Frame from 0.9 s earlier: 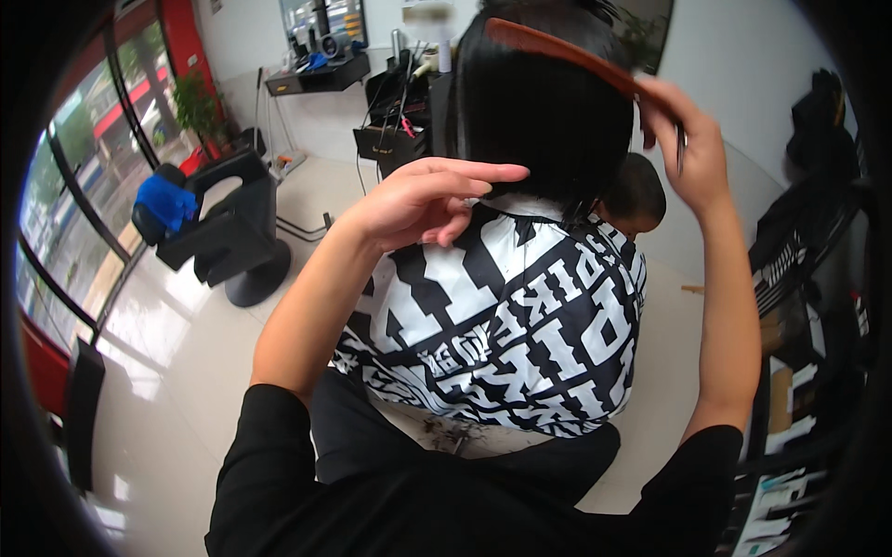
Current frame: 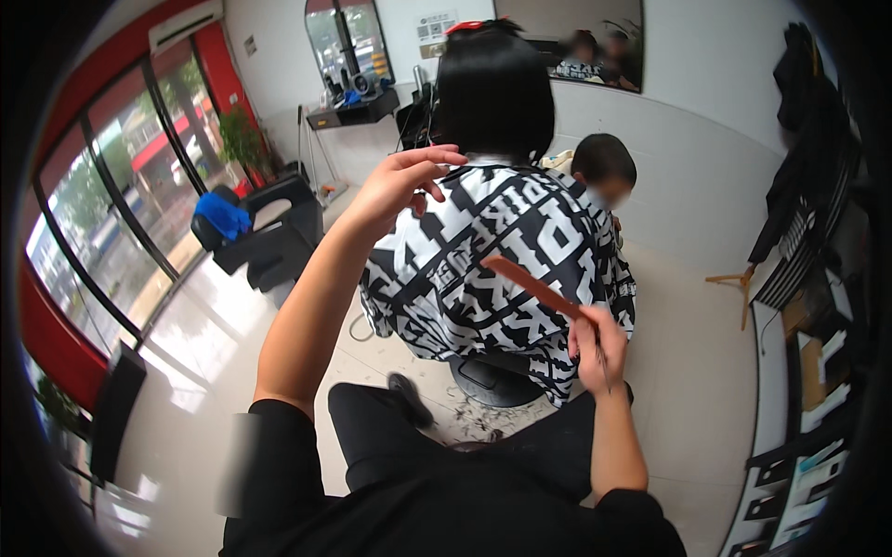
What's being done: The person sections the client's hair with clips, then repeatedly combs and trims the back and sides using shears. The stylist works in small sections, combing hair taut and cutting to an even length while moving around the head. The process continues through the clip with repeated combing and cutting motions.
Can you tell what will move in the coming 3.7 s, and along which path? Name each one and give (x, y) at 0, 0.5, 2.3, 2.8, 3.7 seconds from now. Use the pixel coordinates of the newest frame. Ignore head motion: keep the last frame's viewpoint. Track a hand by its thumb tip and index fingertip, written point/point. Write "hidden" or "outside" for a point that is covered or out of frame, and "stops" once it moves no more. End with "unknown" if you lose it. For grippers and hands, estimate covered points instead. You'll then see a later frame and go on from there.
reddish-brown comb: (535, 287) (621, 332) (500, 29) (510, 147) (505, 123)
metal hair shears: (604, 363) (651, 392) (591, 61) (587, 165) hidden
left hand: (441, 169)/(461, 162) (521, 126)/(530, 116) (516, 196)/(530, 198) (425, 149)/(444, 145) (505, 156)/(520, 165)
right hand: (578, 320)/(574, 313) (636, 354)/(627, 352) (547, 48)/(538, 40) (562, 154)/(549, 144) (582, 127)/(564, 115)

